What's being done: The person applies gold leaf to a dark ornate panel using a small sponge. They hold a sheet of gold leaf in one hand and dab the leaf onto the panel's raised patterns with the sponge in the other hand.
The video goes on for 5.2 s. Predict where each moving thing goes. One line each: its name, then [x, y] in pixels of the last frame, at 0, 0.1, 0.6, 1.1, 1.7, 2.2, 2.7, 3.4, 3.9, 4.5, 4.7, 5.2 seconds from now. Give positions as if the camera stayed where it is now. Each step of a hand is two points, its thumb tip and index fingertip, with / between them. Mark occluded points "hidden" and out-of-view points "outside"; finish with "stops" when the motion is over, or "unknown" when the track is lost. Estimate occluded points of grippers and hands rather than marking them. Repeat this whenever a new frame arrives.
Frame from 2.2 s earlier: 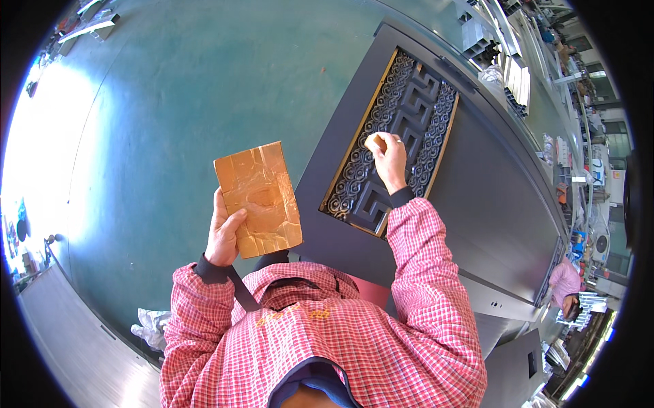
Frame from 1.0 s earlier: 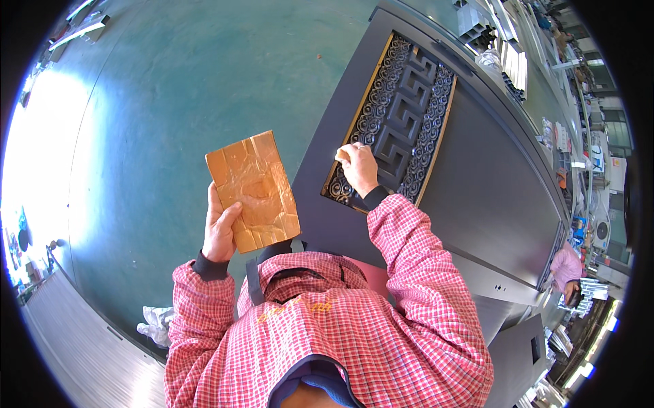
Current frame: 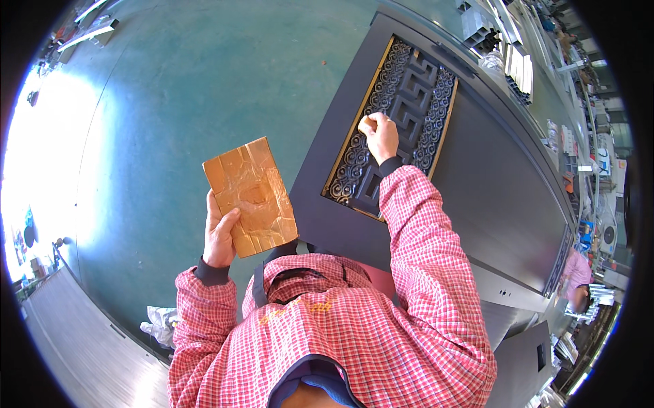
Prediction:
gold-coated rectangular sheet: [250, 197] [249, 197] [249, 196] [250, 195] [245, 200] [245, 198] [243, 197] [241, 197] [238, 197] [217, 161] [215, 158] [220, 159]
small gold-stained sponge: [366, 124] [362, 121] [346, 149] [329, 189] [357, 162] [356, 142] [351, 133] [330, 183] [368, 170] [338, 187] [336, 192] [334, 193]
right hand: [369, 127]/[370, 119] [363, 123]/[366, 117] [347, 151]/[348, 146] [332, 191]/[333, 183] [358, 163]/[363, 157] [358, 145]/[358, 136] [353, 134]/[353, 128] [332, 184]/[332, 179] [369, 172]/[372, 164] [340, 191]/[342, 182] [338, 195]/[339, 186] [336, 196]/[336, 189]

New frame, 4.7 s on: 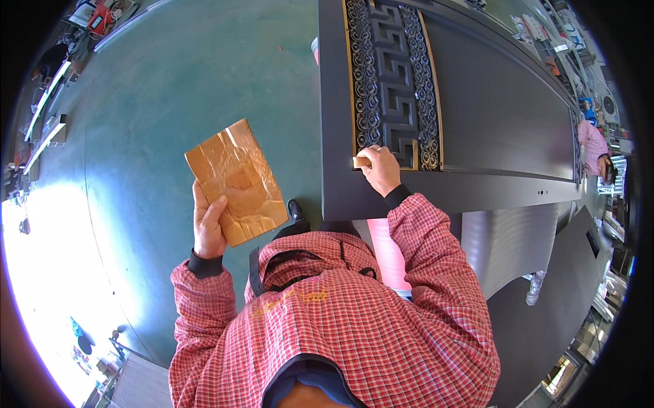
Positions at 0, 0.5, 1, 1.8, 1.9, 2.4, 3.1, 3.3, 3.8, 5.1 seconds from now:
gold-coated rectangular sheet: [237, 183] [244, 182] [242, 184] [268, 144] [284, 128] [303, 71] [360, 17] [372, 10] [401, 10] [402, 3]
small gold-stained sponge: [361, 161] [359, 163] [361, 163] [389, 138] [393, 125] [323, 71] [414, 67] [430, 148] [422, 152] [425, 97]
left hand: [221, 199]/[207, 167] [228, 197]/[214, 167] [227, 201]/[213, 170] [251, 156]/[244, 124] [265, 137]/[260, 104] [287, 69]/[299, 47] [346, 8]/[358, 1] outside outside outside
right hand: [364, 163]/[362, 155] [362, 164]/[360, 158] [364, 163]/[362, 158] [389, 145]/[397, 133] [391, 132]/[402, 121] [321, 84]/[330, 63] [408, 69]/[421, 70] [428, 145]/[435, 154] [423, 148]/[427, 158] [423, 94]/[429, 102]

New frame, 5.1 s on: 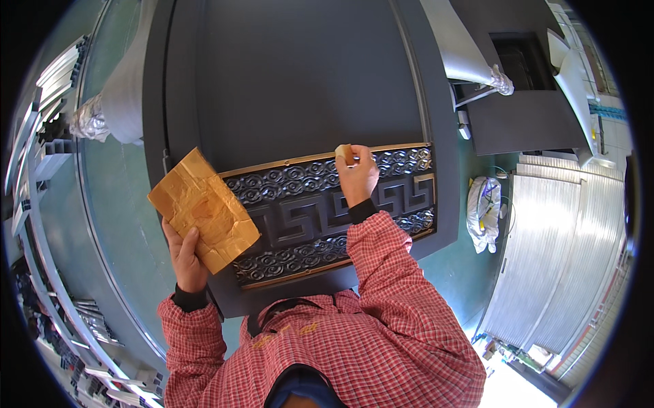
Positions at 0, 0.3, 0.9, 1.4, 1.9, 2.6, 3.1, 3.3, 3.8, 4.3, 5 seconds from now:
gold-coated rectangular sheet: [204, 210] [195, 217] [182, 235] [195, 248] [234, 264] [182, 302] [179, 303] [179, 303] [185, 300] [207, 285] [200, 296]
small gold-stained sponge: [344, 154] [275, 168] [296, 159] [287, 174] [243, 254] [251, 219] [246, 216] [244, 223] [242, 212] [202, 289] [249, 201]
left hand: [192, 230]/[171, 204] [184, 238]/[164, 213] [175, 255]/[156, 229] [190, 265]/[168, 239] [229, 280]/[198, 255] [181, 319]/[158, 303] [179, 321]/[156, 304] [180, 321]/[156, 305] [185, 317]/[163, 301] [206, 300]/[179, 279] [200, 312]/[176, 296]
right hand: [340, 156]/[351, 149] [273, 174]/[282, 161] [293, 165]/[296, 153] [290, 181]/[289, 163] [255, 254]/[234, 253] [260, 221]/[248, 215] [254, 209]/[243, 210] [249, 217]/[240, 220] [249, 205]/[238, 209] [217, 287]/[195, 287] [256, 202]/[247, 194]

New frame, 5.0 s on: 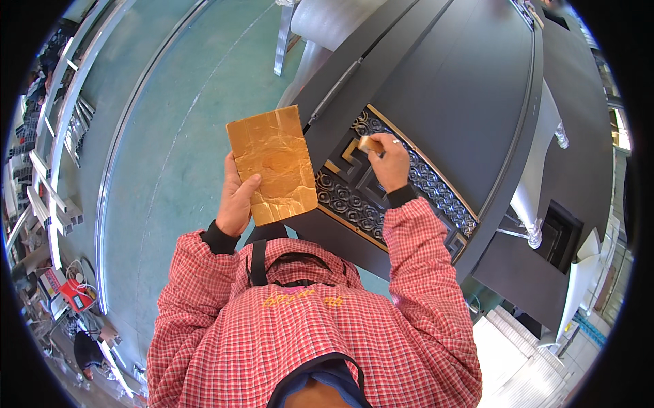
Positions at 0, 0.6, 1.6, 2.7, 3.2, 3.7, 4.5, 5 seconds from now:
gold-coated rectangular sheet: [273, 165] [274, 166] [265, 169] [262, 173] [286, 178] [324, 191] [288, 185] [288, 184]
small gold-stained sponge: [369, 145] [374, 151] [361, 161] [352, 174] [370, 151] [339, 187] [374, 168] [379, 164]
left hand: [257, 177]/[246, 145] [258, 177]/[247, 146] [251, 180]/[237, 150] [248, 184]/[234, 152] [273, 190]/[259, 156] [309, 200]/[299, 163] [275, 199]/[261, 165] [274, 196]/[261, 165]
right hand: [371, 150]/[374, 139] [378, 156]/[379, 145] [364, 167]/[362, 159] [360, 170]/[355, 170] [374, 160]/[376, 145] [346, 198]/[341, 184] [376, 165]/[373, 163] [390, 167]/[384, 161]

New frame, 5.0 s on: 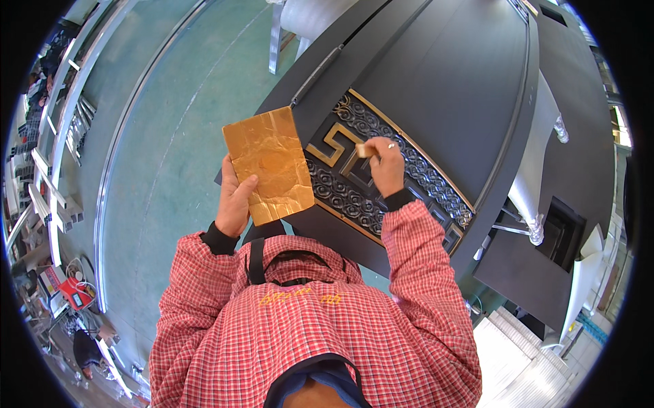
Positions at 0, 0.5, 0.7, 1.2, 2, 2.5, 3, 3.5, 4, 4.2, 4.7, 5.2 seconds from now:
gold-coated rectangular sheet: [269, 166] [269, 167] [272, 168] [298, 171] [262, 161] [242, 156] [241, 156] [242, 156] [247, 157] [245, 162] [232, 172] [221, 166]
small gold-stained sponge: [365, 150] [362, 152] [381, 137] [319, 165] [338, 140] [352, 157] [339, 131] [345, 130] [369, 145] [372, 148] [343, 161] [350, 158]
left hand: [254, 178]/[243, 148] [254, 178]/[242, 147] [258, 179]/[245, 147] [283, 179]/[273, 144] unknown
right hand: [376, 153]/[369, 146] [373, 153]/[366, 148] [388, 137]/[383, 128] [332, 175]/[323, 157] [341, 148]/[342, 136] [356, 162]/[353, 152] [348, 126]/[342, 125] [356, 130]/[350, 124] [373, 149]/[369, 142] [377, 151]/[373, 145] [343, 164]/[340, 157] [354, 161]/[353, 154]

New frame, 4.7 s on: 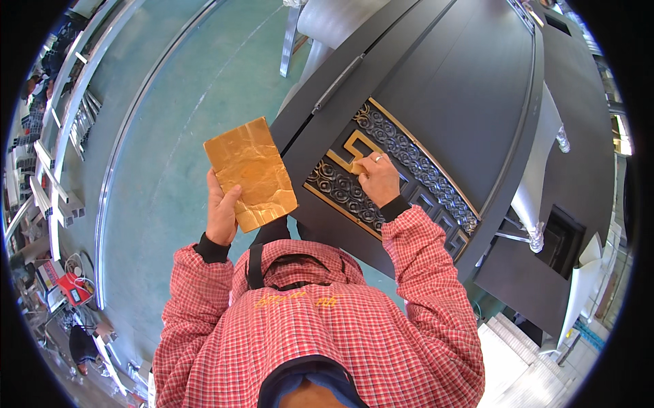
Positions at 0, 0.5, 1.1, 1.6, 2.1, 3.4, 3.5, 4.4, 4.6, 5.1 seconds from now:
gold-coated rectangular sheet: [251, 174] [239, 168] [156, 121] [177, 23] outside outside outside outside stops
small gold-stained sponge: [359, 167] [366, 165] [213, 87] hidden hidden hidden hidden hidden hidden hidden
small gold paint cup: hidden hidden hidden [356, 14] [356, 14] [358, 16] [359, 14] outside stops
left hand: [238, 188]/[224, 159] [226, 181]/[216, 152] [144, 132]/[148, 112] [163, 26]/[172, 19] outside outside outside outside stops
right hand: [359, 171]/[356, 163] [370, 168]/[369, 161] [211, 92]/[217, 89] [185, 18]/[183, 19] outside [354, 21]/[364, 21] [355, 19]/[365, 19] outside stops

